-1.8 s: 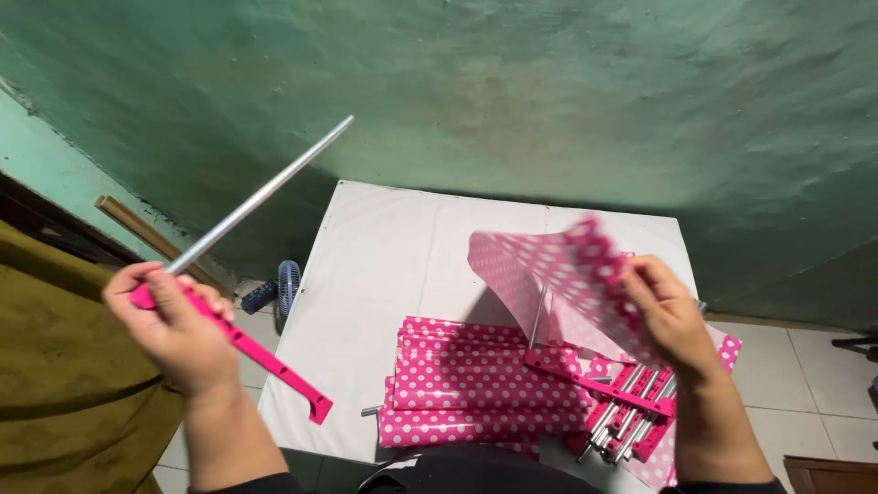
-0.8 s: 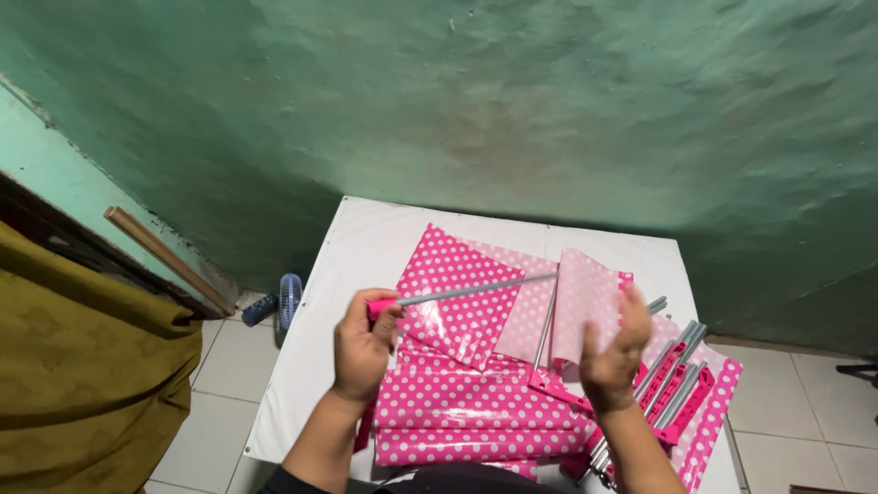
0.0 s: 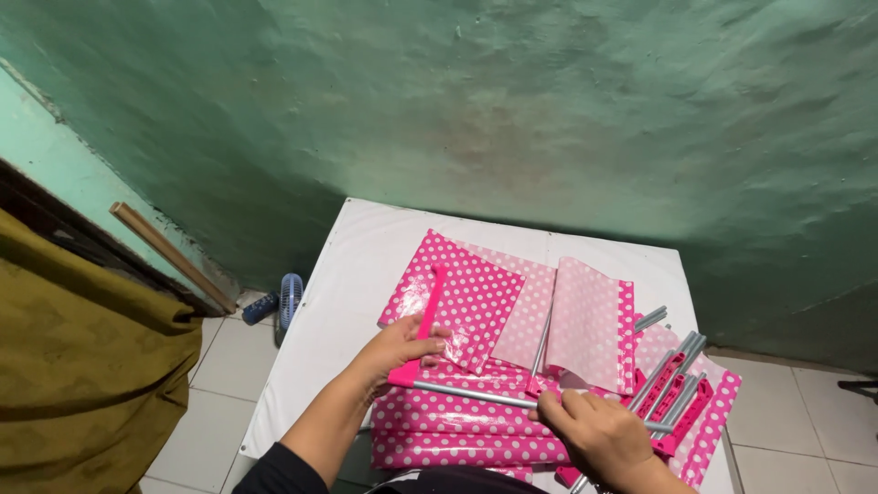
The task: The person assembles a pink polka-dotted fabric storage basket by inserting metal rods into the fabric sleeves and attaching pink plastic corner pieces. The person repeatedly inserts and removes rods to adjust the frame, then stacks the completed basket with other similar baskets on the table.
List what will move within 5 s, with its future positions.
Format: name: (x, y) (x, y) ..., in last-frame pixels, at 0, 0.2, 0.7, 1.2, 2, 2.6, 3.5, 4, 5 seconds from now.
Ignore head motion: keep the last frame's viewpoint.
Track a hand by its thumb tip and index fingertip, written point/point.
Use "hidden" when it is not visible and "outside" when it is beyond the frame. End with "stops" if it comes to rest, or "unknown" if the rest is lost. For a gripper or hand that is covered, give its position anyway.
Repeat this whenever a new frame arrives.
pink plastic side bracket: (429, 318) (451, 286) (428, 328) (421, 394) (433, 315) (419, 297) (498, 344) (635, 354) (659, 364)
silver metal rod: (528, 403) (528, 422) (536, 349) (540, 369) (513, 446) (542, 403) (637, 365) (638, 379) (638, 379)
silver metal rod: (542, 340) (542, 340) (542, 340) (542, 340) (542, 340) (542, 340) (542, 340) (542, 340) (587, 248)
left hand: (447, 341)/(446, 324) (440, 365)/(442, 292) (414, 339)/(428, 335) (436, 361)/(446, 360) (417, 314)/(424, 343) (398, 304)/(402, 326) (459, 366)/(464, 366) (498, 387)/(484, 358) (463, 378)/(460, 352)
right hand: (541, 419)/(551, 401) (527, 432)/(534, 424) (554, 371)/(566, 365) (548, 379)/(547, 378) (510, 449)/(525, 447) (557, 425)/(554, 415) (587, 387)/(604, 372) (605, 415)/(627, 399) (546, 395)/(543, 374)

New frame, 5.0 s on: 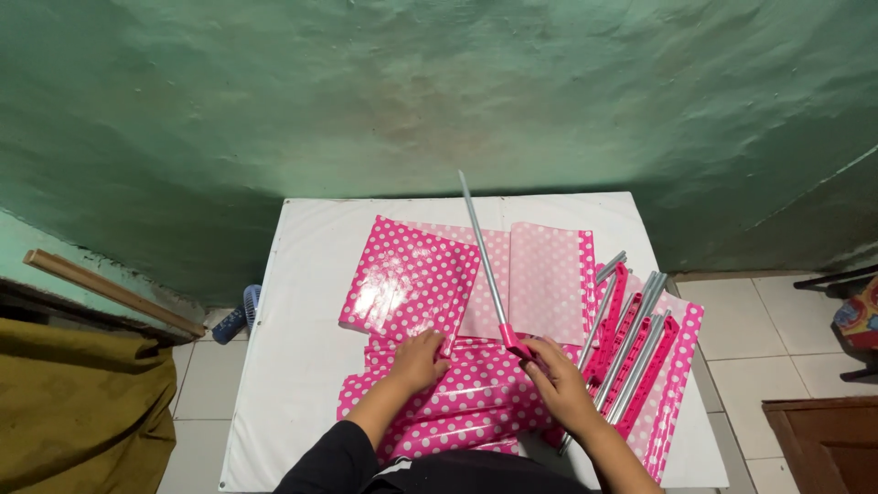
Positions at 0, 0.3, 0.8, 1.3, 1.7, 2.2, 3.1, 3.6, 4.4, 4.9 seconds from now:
pink plastic side bracket: (528, 357) (539, 353) (553, 335) (470, 183) (395, 332) (413, 375) (428, 338) (409, 404) (443, 270) (380, 284)
silver metal rod: (483, 250) (445, 292) (432, 321) (465, 349) (532, 392) (537, 366) (503, 391) (556, 366) (519, 396) (596, 382)
left hand: (446, 360)/(439, 334) (449, 338)/(425, 297) (440, 325)/(448, 326) (415, 313)/(415, 289) (383, 329)/(371, 292) (411, 350)/(431, 402) (397, 365)/(437, 305) (405, 340)/(432, 365) (442, 314)/(426, 331) (389, 308)/(383, 329)
right hand: (527, 366)/(521, 345) (542, 364)/(530, 343) (531, 351)/(569, 322) (496, 368)/(485, 360) (557, 388)/(575, 432) (550, 380)/(558, 389) (524, 395)/(524, 412) (576, 380)/(577, 395) (530, 405)/(542, 407) (599, 391)/(612, 394)

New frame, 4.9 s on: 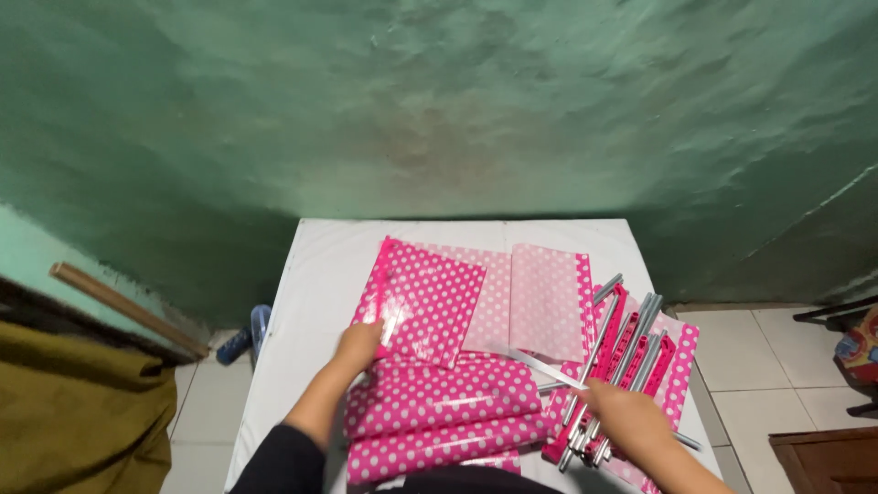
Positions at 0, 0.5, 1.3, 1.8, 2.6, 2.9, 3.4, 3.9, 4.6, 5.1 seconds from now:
pink polka-dot fabric sheet: (477, 302) (477, 302) (476, 284) (513, 275) (526, 293) (504, 288) (481, 354) (479, 361) (462, 360) (426, 363)
pink plastic side bracket: (380, 295) (403, 325) (369, 355) (354, 335) (376, 306) stops
silver metal rod: (583, 388) (627, 389) (647, 364) hidden hidden hidden hidden hidden hidden hidden
left hand: (387, 321)/(381, 341) (393, 366)/(390, 383) (380, 397)/(371, 401) (382, 366)/(371, 368) (480, 351)/(482, 346) (393, 306)/(389, 301) (381, 374)/(337, 352) (387, 380)/(375, 371) (379, 381)/(350, 371) (374, 381)/(362, 363)
right hand: (586, 399)/(599, 403) (619, 394)/(642, 367) (563, 299)/(563, 293) (632, 282)/(645, 267) (665, 301)/(671, 284) (599, 283)/(585, 272) (452, 408)/(424, 405) (579, 370)/(598, 368) (547, 348)/(569, 329) (485, 365)/(507, 351)

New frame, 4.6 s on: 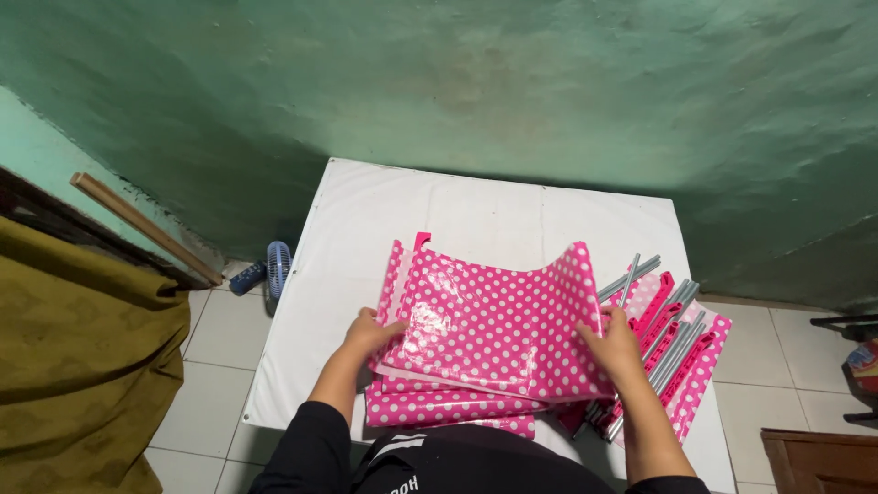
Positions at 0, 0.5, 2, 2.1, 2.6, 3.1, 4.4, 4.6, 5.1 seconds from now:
pink polka-dot fabric sheet: (491, 327) (451, 323) (469, 368) stops
pink plastic side bracket: (650, 313) (650, 313) (650, 313) (650, 313) (650, 313) (618, 289) (616, 282) stops
silver metal rod: (624, 295) (624, 295) (624, 295) (624, 295) (624, 295) (624, 295) (578, 284) (597, 294) (605, 302)
polka-dot fabric sheet, pale side up: (690, 377) (690, 377) (690, 377) (690, 377) (684, 348) (653, 320) (669, 340) stops
bunch of metal rods and pink brackets: (665, 350) (665, 350) (665, 350) (665, 350) (695, 334) (648, 309) (643, 320) stops
left hand: (401, 334)/(373, 319) (397, 333)/(386, 314) (409, 346)/(406, 330) (405, 336)/(401, 316) (453, 396)/(469, 313) (439, 404)/(457, 327) (441, 389)/(454, 327) stops
right hand: (579, 327)/(604, 311) (510, 333)/(533, 322) (567, 368)/(568, 354) (624, 368)/(639, 360) (610, 389)/(674, 379) (595, 355)/(644, 331) (567, 330)/(575, 319) (568, 334)/(577, 319) (558, 353)/(553, 350)

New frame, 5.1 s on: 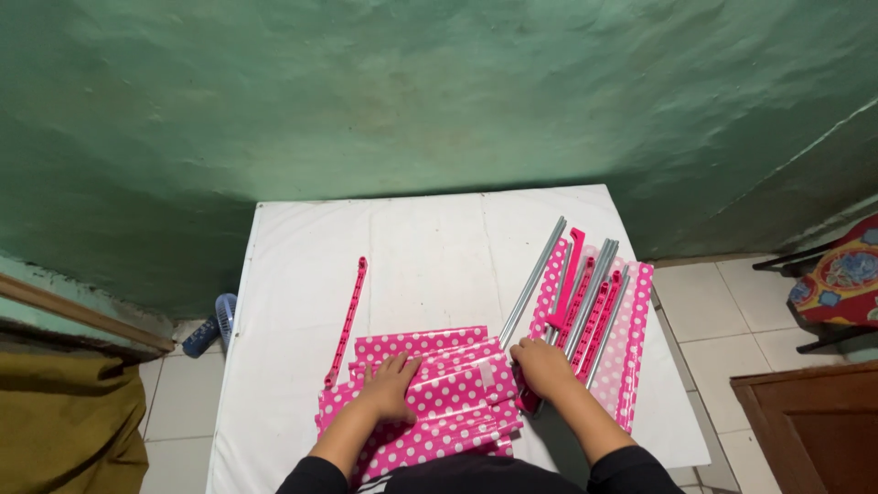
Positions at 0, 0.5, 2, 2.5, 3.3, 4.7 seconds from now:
pink plastic side bracket: (347, 321) (347, 321) (406, 283) (457, 321) (458, 307) (329, 301)
silver metal rod: (513, 361) (533, 327) hidden hidden hidden hidden
left hand: (413, 427)/(418, 357) (410, 432)/(416, 358) (403, 338)/(404, 328) (443, 386)/(443, 371) (454, 378)/(443, 361) (331, 346)/(323, 341)
right hand: (522, 361)/(517, 358) (566, 309)/(559, 302) (470, 353)/(470, 330) (452, 338)/(449, 319) (496, 293)/(495, 299) (572, 338)/(571, 329)

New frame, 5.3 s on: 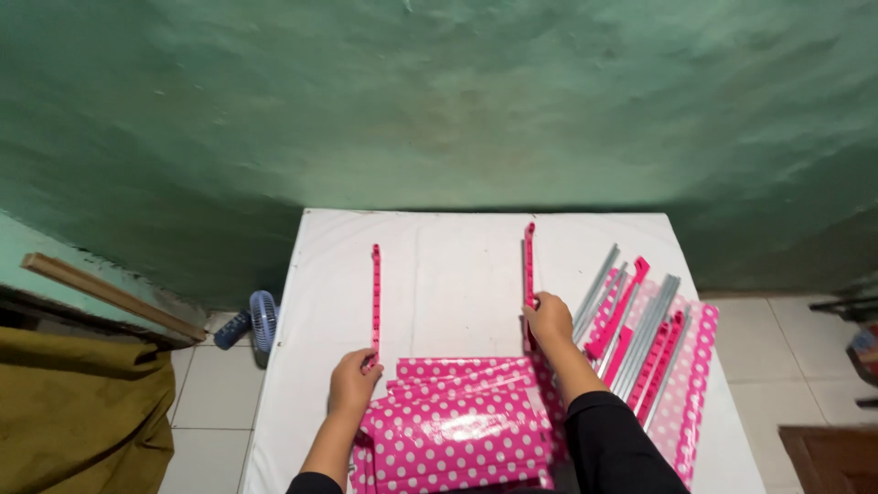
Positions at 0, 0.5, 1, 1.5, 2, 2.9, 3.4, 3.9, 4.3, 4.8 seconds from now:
pink polka-dot fabric sheet: (453, 439) (453, 439) (453, 439) (470, 448) (473, 441) (472, 428) (460, 425) (473, 416) (445, 436) (445, 436)
pink plastic side bracket: (619, 305) (619, 305) (619, 305) (619, 305) (619, 305) (619, 305) (619, 305) (644, 299) (630, 301) (630, 301)
silver metal rod: (605, 316) (605, 316) (605, 316) (605, 316) (605, 316) (605, 316) (605, 316) (623, 328) (612, 324) (612, 324)
silver metal rod: hidden hidden (637, 340) (631, 343) (645, 350) (645, 350) (645, 350) (643, 357) (636, 355) (449, 314)
polka-dot fabric sheet, pale side up: (672, 384) (672, 384) (672, 384) (672, 384) (672, 384) (672, 384) (678, 370) (690, 378) (677, 362) (677, 362)
bunch of metal rods and pink brackets: (645, 357) (645, 357) (645, 357) (645, 357) (645, 357) (645, 357) (646, 358) (663, 368) (645, 366) (645, 366)
left hand: (380, 369)/(373, 352) (384, 362)/(375, 349) (433, 383)/(425, 352) (436, 470)/(444, 439) (435, 452)/(442, 427) (444, 406)/(449, 392) (459, 395)/(460, 383) (460, 397)/(458, 377) (391, 366)/(363, 339) (408, 394)/(377, 356)
right hand: (524, 308)/(534, 298) (560, 319)/(572, 311) (581, 344)/(595, 330) (597, 341)/(607, 334) (559, 351)/(586, 337) (676, 344)/(674, 338) (657, 393)/(672, 392) (696, 389)/(685, 402) (669, 338)/(668, 327) (465, 316)/(443, 311)

